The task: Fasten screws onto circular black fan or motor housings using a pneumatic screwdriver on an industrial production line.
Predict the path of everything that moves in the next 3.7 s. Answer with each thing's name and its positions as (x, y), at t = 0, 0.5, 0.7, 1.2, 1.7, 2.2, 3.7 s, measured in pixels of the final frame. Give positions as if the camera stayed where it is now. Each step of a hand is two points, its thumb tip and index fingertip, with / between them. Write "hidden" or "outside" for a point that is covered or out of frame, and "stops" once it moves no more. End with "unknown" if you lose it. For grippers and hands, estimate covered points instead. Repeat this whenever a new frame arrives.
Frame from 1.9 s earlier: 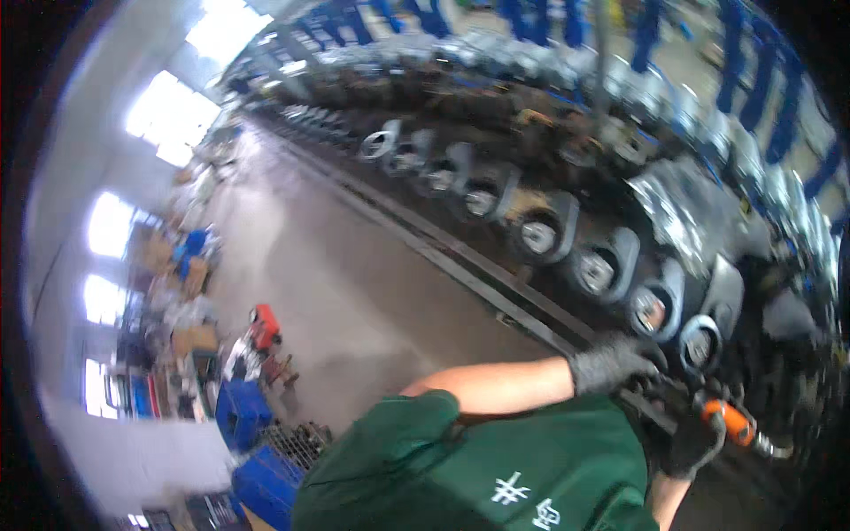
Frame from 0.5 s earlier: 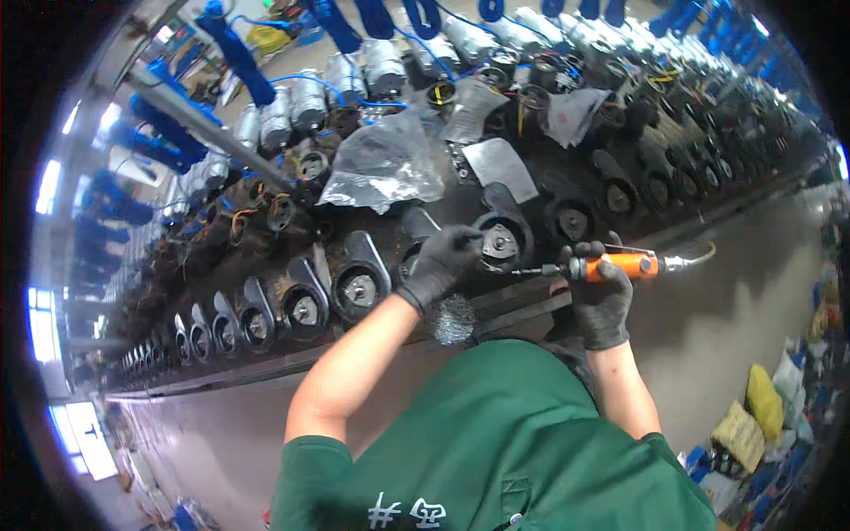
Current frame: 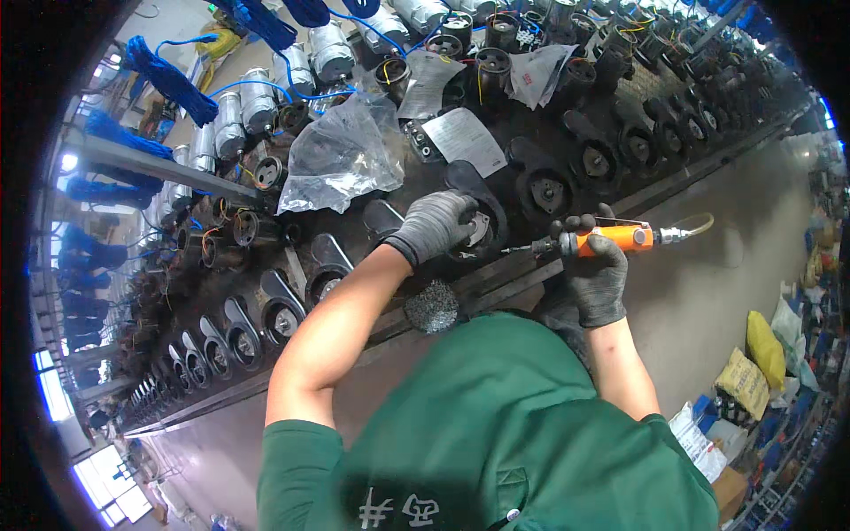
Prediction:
orange pneumatic screwdriver: (610, 240) (605, 236) (606, 234) (602, 231) (576, 216) (545, 207) (513, 206)
left hand: (469, 226)/(472, 209) (461, 227)/(475, 217) (461, 228)/(474, 214) (468, 239)/(467, 218) (474, 235)/(461, 223) (474, 235)/(464, 220) (481, 223)/(478, 195)
right hand: (595, 241)/(602, 206) (589, 239)/(596, 204) (590, 238)/(595, 203) (584, 234)/(592, 198) (543, 228)/(546, 192) (509, 225)/(514, 199) (479, 235)/(488, 202)

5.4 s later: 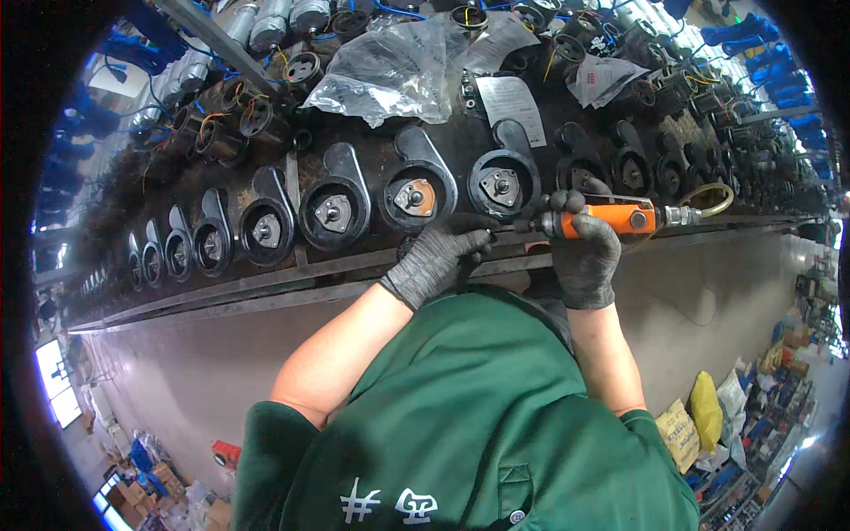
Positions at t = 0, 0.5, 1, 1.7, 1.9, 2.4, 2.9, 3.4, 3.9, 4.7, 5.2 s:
orange pneumatic screwdriver: (610, 220) (614, 206) (601, 167) (553, 147) (553, 143) (564, 140) (555, 135) (609, 195) (610, 204) (565, 169) (526, 161)
left hand: (486, 235)/(491, 225) (496, 219)/(494, 209) (498, 171)/(478, 154) (489, 168)/(476, 154) (488, 166)/(477, 154) (457, 177)/(462, 155) (450, 206)/(459, 200) (475, 219)/(482, 206) (486, 225)/(491, 215) (495, 220)/(494, 212) (506, 218)/(507, 211)
right hand: (585, 224)/(587, 179) (589, 207)/(589, 171) (565, 165)/(576, 138) (514, 160)/(525, 133) (514, 156)/(525, 129) (526, 157)/(536, 126) (518, 154)/(529, 124) (584, 200)/(581, 150) (585, 209)/(586, 163) (522, 172)/(535, 142) (485, 182)/(493, 148)

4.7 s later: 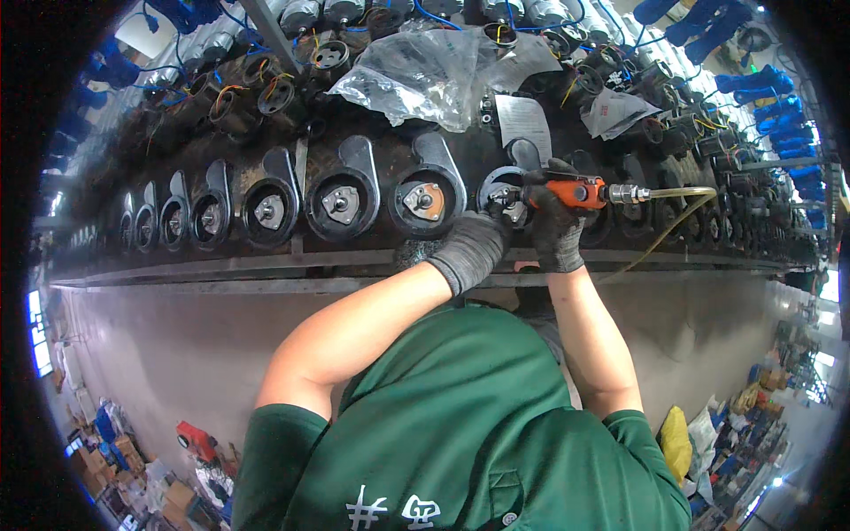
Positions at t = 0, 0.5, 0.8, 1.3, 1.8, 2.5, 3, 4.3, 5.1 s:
orange pneumatic screwdriver: (574, 192) (538, 180) (532, 169) (528, 163) (598, 174) (585, 173) (571, 185) (570, 164) (569, 165)
right hand: (533, 190)/(549, 163) (496, 194)/(508, 163) (491, 190)/(503, 159) (494, 182)/(506, 153) (564, 175)/(577, 149) (545, 178)/(562, 151) (539, 206)/(536, 177) (527, 166)/(549, 149) (530, 176)/(545, 147)

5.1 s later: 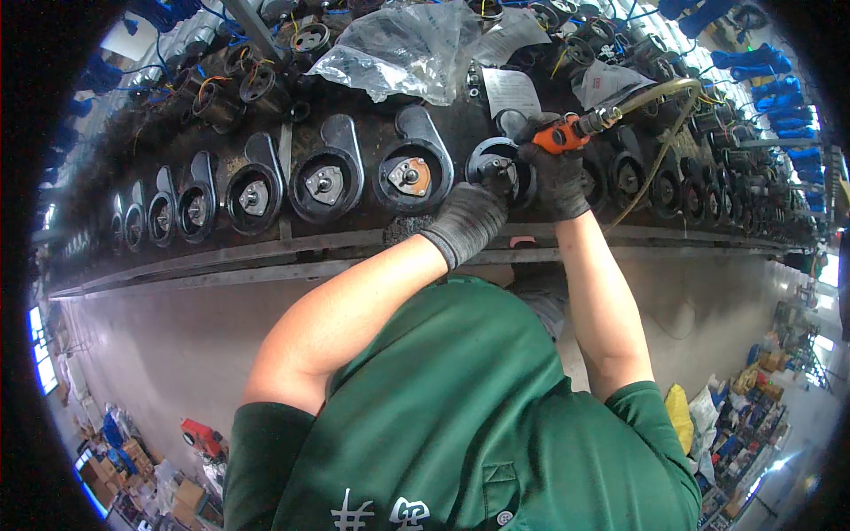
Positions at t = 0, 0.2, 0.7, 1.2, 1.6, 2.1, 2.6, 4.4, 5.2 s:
orange pneumatic screwdriver: (559, 135) (557, 129) (571, 135) (584, 178) (576, 179) (577, 182) (563, 183) (545, 163) (575, 271)
left hand: (496, 202)/(498, 188) (497, 196)/(499, 178) (484, 203)/(492, 182) (491, 198)/(492, 177) (482, 202)/(485, 188) (480, 203)/(487, 186) (483, 200)/(489, 180) (492, 207)/(497, 194) (476, 205)/(498, 181)
right hand: (519, 147)/(533, 118) (517, 145)/(533, 118) (529, 140)/(541, 116) (542, 180)/(555, 155) (533, 183)/(545, 159) (531, 185)/(546, 160) (524, 197)/(532, 166) (530, 171)/(550, 156) (570, 255)/(567, 256)

